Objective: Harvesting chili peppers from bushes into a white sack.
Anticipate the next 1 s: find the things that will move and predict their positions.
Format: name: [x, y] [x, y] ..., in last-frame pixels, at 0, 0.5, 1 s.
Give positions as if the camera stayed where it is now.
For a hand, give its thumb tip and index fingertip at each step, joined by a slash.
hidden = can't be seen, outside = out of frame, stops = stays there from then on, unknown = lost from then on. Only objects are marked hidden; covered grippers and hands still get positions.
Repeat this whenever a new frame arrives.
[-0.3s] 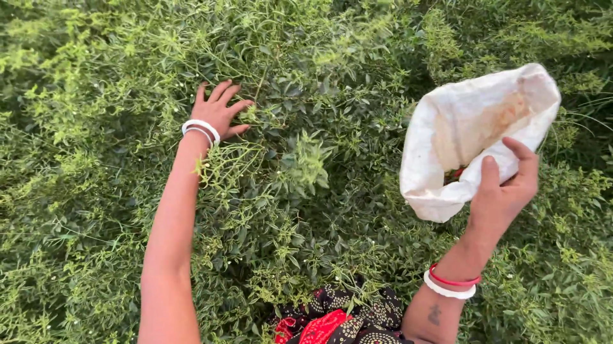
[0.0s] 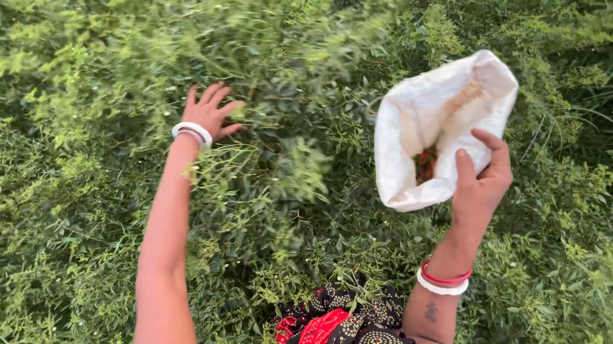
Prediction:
white woven sack: [444, 129] [463, 137] [463, 140]
left hand: [240, 129]/[241, 103] [180, 139]/[174, 118] [192, 138]/[193, 116]
right hand: [461, 152]/[477, 133] [476, 164]/[495, 146] [477, 168]/[496, 152]

